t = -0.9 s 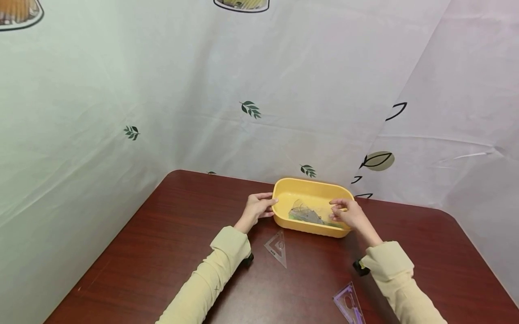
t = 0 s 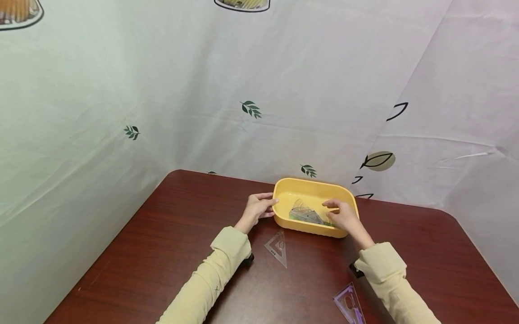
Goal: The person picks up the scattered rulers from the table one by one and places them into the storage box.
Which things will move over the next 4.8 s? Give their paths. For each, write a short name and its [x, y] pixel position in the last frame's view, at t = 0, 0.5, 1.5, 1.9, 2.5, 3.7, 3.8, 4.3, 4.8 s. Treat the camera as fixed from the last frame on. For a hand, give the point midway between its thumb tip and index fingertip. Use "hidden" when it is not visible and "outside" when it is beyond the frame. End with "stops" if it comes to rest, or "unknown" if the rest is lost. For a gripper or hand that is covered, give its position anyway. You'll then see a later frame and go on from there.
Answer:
clear triangular ruler: [277, 248] [277, 248] [278, 249] [279, 254] [281, 260] [283, 258] [284, 258] [283, 259] [288, 249]
right hand: [324, 212] [310, 205] [278, 247] [281, 255] [279, 258] [282, 262] [283, 263] [285, 260] [291, 245]

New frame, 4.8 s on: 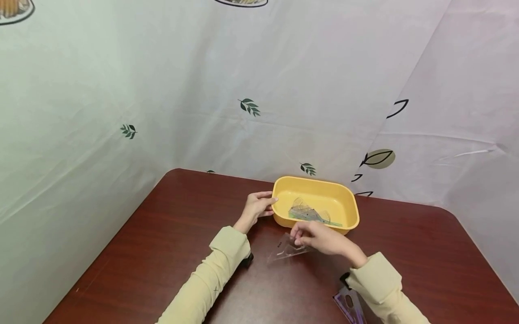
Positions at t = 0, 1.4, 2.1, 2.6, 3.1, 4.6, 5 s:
clear triangular ruler: [288, 248] [309, 213] hidden hidden hidden hidden hidden
purple triangular ruler: [349, 305] [349, 305] [349, 305] [349, 305] [351, 306] [346, 264] [340, 240]
right hand: [291, 244] [313, 213] [327, 211] [336, 246] [344, 291] [338, 248] [331, 220]

